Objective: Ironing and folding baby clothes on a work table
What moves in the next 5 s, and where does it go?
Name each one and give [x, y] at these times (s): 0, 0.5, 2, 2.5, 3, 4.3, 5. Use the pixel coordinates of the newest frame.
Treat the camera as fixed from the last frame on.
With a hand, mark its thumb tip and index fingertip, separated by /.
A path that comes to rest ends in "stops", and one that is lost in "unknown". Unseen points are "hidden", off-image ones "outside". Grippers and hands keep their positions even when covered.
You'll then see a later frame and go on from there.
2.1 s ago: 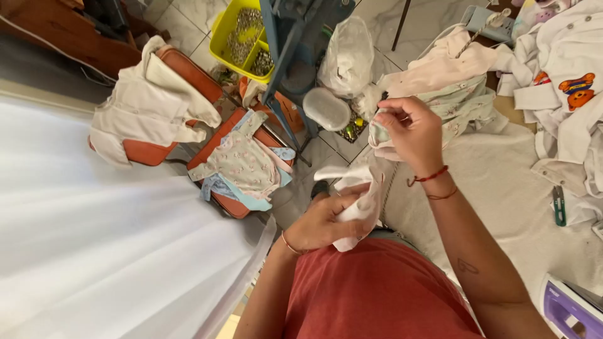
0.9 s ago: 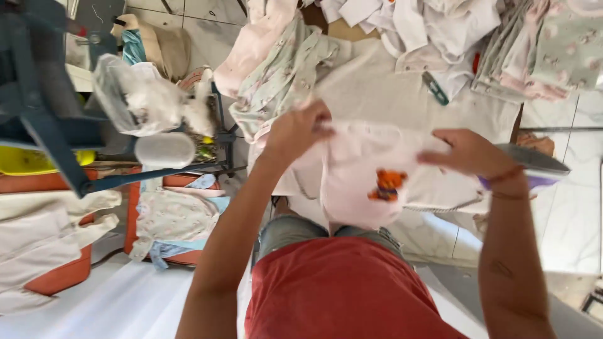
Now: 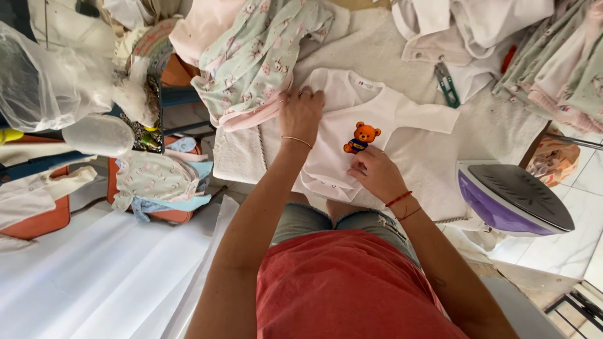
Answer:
white bodysuit with blue-shirted teddy bear: [351, 132] [341, 123] [341, 129] [345, 134] stops
left hand: [323, 98]/[317, 102] [320, 175]/[301, 142] [313, 205]/[322, 201] [303, 197]/[318, 185] [297, 194]/[297, 191] [331, 161]/[332, 145] [312, 148]/[313, 130]
right hand: [350, 170]/[354, 165] [335, 155]/[338, 150] [361, 187]/[357, 183] [342, 204]/[327, 192] [366, 205]/[356, 202] [339, 189]/[340, 187] [329, 136]/[330, 134]

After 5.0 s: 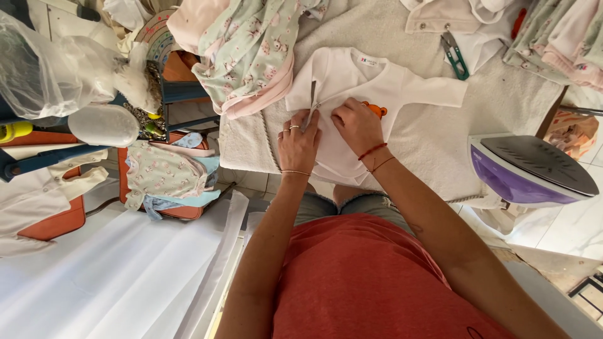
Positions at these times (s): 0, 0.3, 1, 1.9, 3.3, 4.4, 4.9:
white bodysuit with blue-shirted teddy bear: [353, 108] [353, 108] [353, 108] [355, 111] [355, 116] [129, 226] [159, 179]
left hand: [317, 129]/[317, 111] [318, 131]/[316, 112] [318, 130]/[317, 111] [415, 128]/[424, 83] [329, 115]/[307, 112] [65, 289]/[57, 281] [218, 228]/[211, 227]
right hand: [334, 117]/[335, 115] [336, 116]/[341, 105] [366, 93]/[365, 94] [463, 118]/[471, 98] [394, 128]/[401, 126] [64, 260]/[39, 225] [148, 204]/[155, 180]

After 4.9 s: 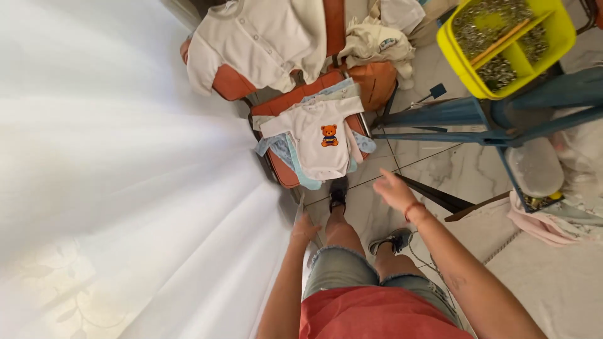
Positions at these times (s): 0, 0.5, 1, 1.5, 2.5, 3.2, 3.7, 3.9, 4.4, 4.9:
white bodysuit with blue-shirted teddy bear: hidden outside outside outside outside outside [557, 290] [569, 299] [594, 308] [596, 315]
left hand: [322, 227]/[307, 215] [400, 232]/[397, 215] outside outside outside outside/[587, 291] [550, 280]/[547, 271] [557, 280]/[557, 271] outside/[587, 307] outside/[597, 298]
right hand: [373, 187]/[383, 171] [497, 299]/[502, 275] outside outside outside outside [588, 333]/[585, 328] [594, 297]/[585, 291] outside outside

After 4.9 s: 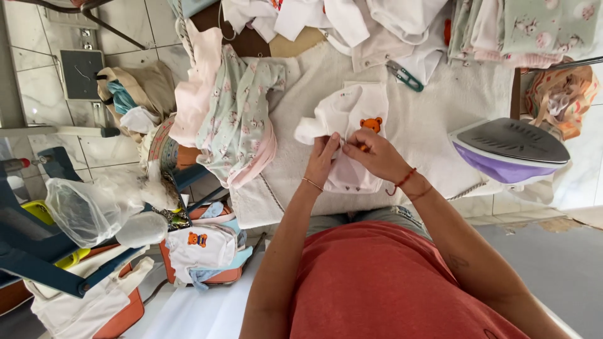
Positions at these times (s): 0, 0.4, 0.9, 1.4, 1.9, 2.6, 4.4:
white bodysuit with blue-shirted teddy bear: [352, 132] [358, 128] outside outside stops
white long-sleeved teddy bear bodysuit: outside outside outside outside outside [337, 129] outside
left hand: [336, 135]/[334, 129] [343, 144]/[350, 136] [307, 64]/[304, 41] [314, 142]/[316, 131] [298, 113]/[300, 103] [287, 110]/[287, 106] [492, 127]/[495, 110]
right hand: [344, 149]/[351, 150] [386, 114]/[404, 94] outside outside outside [449, 191]/[451, 177] outside

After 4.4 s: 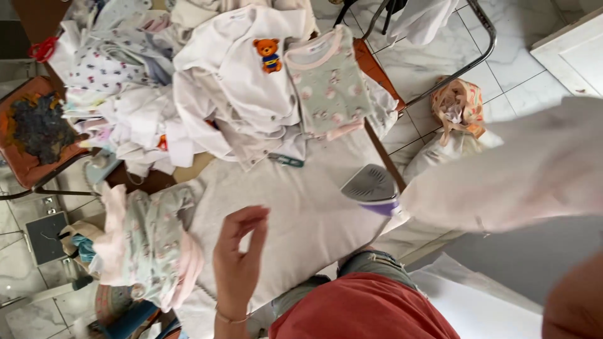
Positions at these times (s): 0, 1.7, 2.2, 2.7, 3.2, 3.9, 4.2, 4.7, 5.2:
white snap-front baby bodysuit: [141, 108] [108, 169] [191, 214] [295, 207] [495, 68] hidden hidden hidden hidden
white bodysuit with red-shirted teddy bear: [158, 143] [158, 143] [158, 143] [158, 143] [158, 143] [158, 143] [169, 138] [134, 147] [240, 327]
left hand: [264, 224]/[263, 211] [156, 209]/[155, 213] [209, 226]/[174, 206] [246, 247]/[236, 229] [252, 225]/[251, 216] [199, 172]/[189, 179] [177, 153]/[178, 159] [136, 149]/[133, 161] [238, 288]/[236, 282]
right hand: [566, 92]/[567, 77] [269, 236]/[261, 225] [222, 207]/[222, 188] [352, 136]/[345, 135] [538, 6]/[526, 19] [430, 127]/[422, 118] [398, 214]/[387, 208] [317, 263]/[306, 258] [245, 304]/[215, 280]

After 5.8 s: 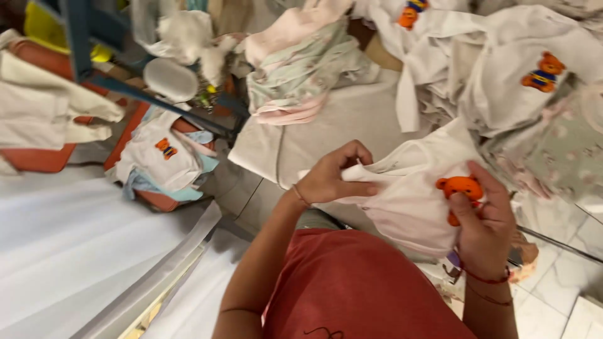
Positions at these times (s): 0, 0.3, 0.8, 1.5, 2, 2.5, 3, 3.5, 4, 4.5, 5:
white bodysuit with red-shirted teddy bear: [424, 193] [443, 204] [378, 160] [389, 148] [407, 165] [415, 167] [410, 166] [410, 168] [409, 173] [413, 164] [422, 163]
left hand: [375, 192]/[369, 168] [389, 192]/[390, 163] [344, 157]/[341, 148] [370, 151]/[367, 153] [395, 185]/[385, 201] [399, 197]/[387, 214] [413, 201]/[399, 198] [403, 191]/[389, 204] [410, 195]/[398, 201] [404, 198]/[391, 210] [418, 209]/[408, 208]
right hand: [453, 194]/[473, 167] [462, 217]/[487, 190] [390, 208]/[389, 193] [374, 154]/[376, 157] [402, 194]/[403, 205] [412, 204]/[411, 221] [417, 194]/[393, 214] [412, 194]/[404, 209] [414, 194]/[406, 217] [425, 195]/[417, 225] [423, 195]/[412, 218]

